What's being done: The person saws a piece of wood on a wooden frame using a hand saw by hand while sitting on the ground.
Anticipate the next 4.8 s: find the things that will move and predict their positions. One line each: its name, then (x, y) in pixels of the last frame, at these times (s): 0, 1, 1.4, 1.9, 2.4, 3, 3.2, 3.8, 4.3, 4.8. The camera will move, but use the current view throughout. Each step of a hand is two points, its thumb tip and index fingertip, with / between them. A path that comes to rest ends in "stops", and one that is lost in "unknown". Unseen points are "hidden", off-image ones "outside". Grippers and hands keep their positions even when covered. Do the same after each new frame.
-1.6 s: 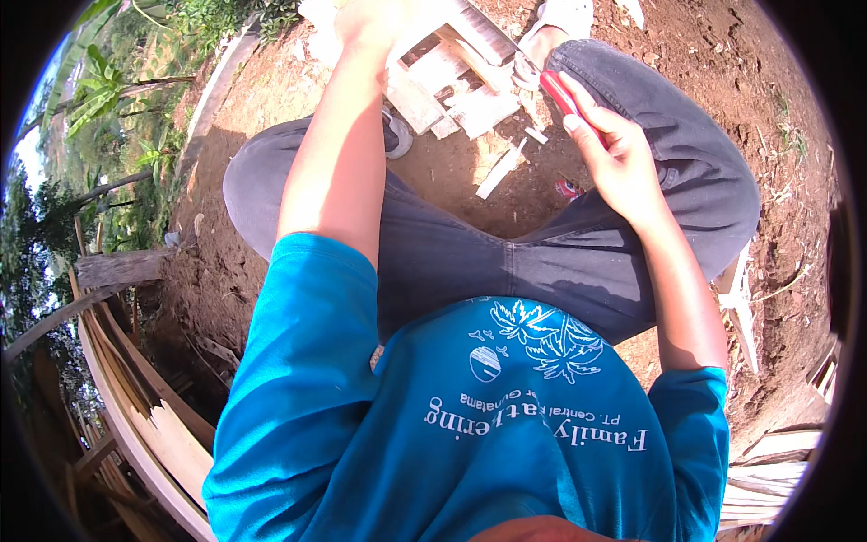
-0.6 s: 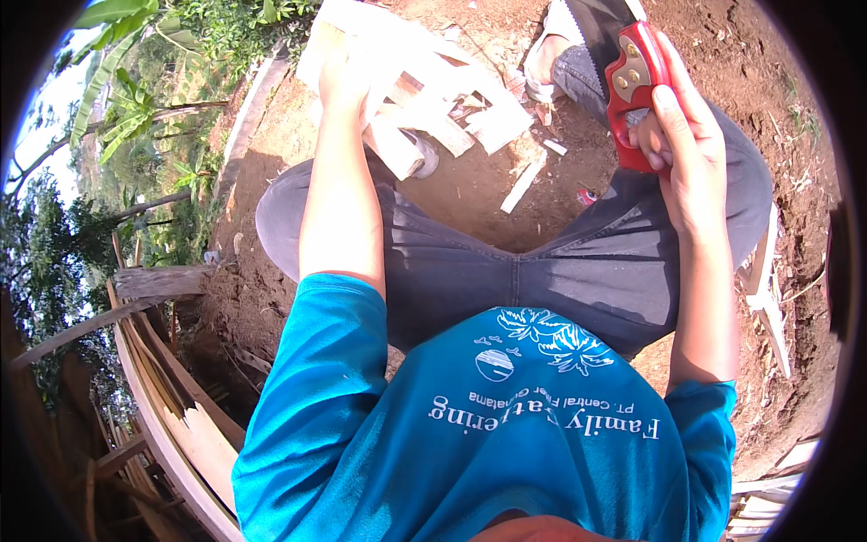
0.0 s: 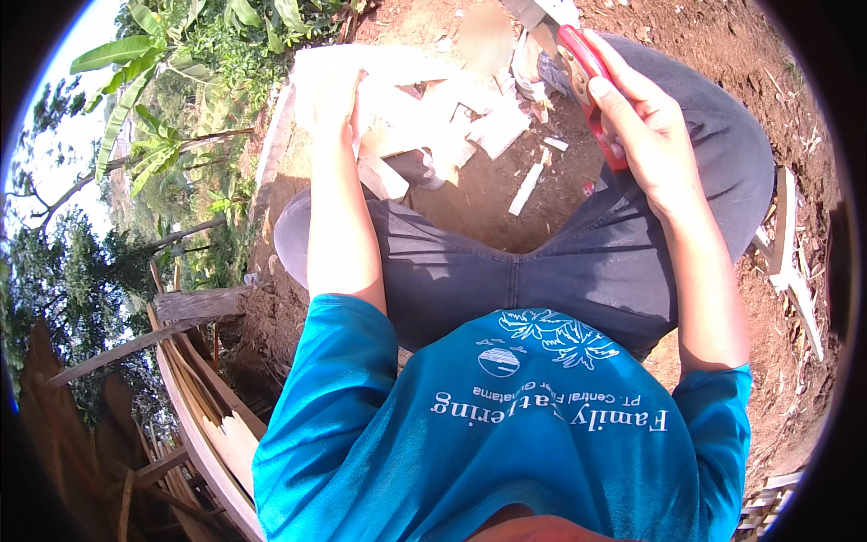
hand saw with red handle: (576, 65) (583, 65) (580, 53) (587, 57) (594, 42) (567, 52) (571, 52) (616, 74) (710, 77) (642, 57)
pale wooden stool frame: (396, 108) (410, 86) (395, 80) (417, 46) (401, 50) (410, 64) (406, 67) (398, 64) (451, 66) (480, 74)
left hand: (353, 74)/(345, 66) (414, 83)/(392, 76) (368, 67)/(334, 53) (407, 78)/(395, 72) (413, 61)/(395, 64) (331, 72)/(368, 58) (335, 58)/(359, 46) (360, 50)/(359, 44) (344, 69)/(360, 48) (380, 95)/(391, 86)
right hand: (594, 82)/(585, 35) (596, 71)/(587, 26) (600, 69)/(593, 25) (615, 81)/(608, 28) (632, 70)/(626, 27) (598, 70)/(592, 23) (603, 71)/(598, 26) (645, 88)/(643, 5) unknown

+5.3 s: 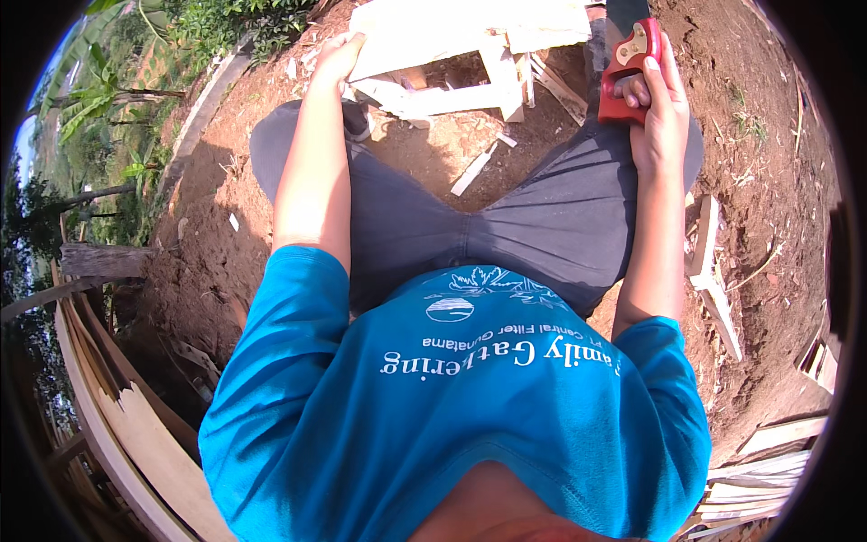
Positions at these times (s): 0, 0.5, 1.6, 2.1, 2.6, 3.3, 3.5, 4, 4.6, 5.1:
hand saw with red handle: (629, 51) (619, 49) (620, 67) (633, 67) (629, 69) (623, 63) (624, 60) (624, 55) (635, 104) (621, 112)
pale wooden stool frame: (454, 54) (447, 53) (444, 39) (458, 43) (443, 64) (437, 49) (439, 42) (415, 46) (463, 55) (470, 48)
left hand: (362, 35)/(369, 37) (359, 21)/(347, 23) (475, 57)/(470, 48) outside (424, 10)/(430, 15) (463, 63)/(433, 37) (452, 54)/(428, 28) (391, 7)/(397, 8) (471, 12)/(450, 12) (478, 1)/outside
right hand: (645, 60)/(650, 34) (634, 57)/(640, 31) (642, 52)/(639, 25) (655, 58)/(656, 34) (650, 60)/(652, 41) (643, 61)/(645, 44) (637, 63)/(641, 42) (641, 99)/(640, 54) (642, 154)/(637, 97) (602, 170)/(611, 116)

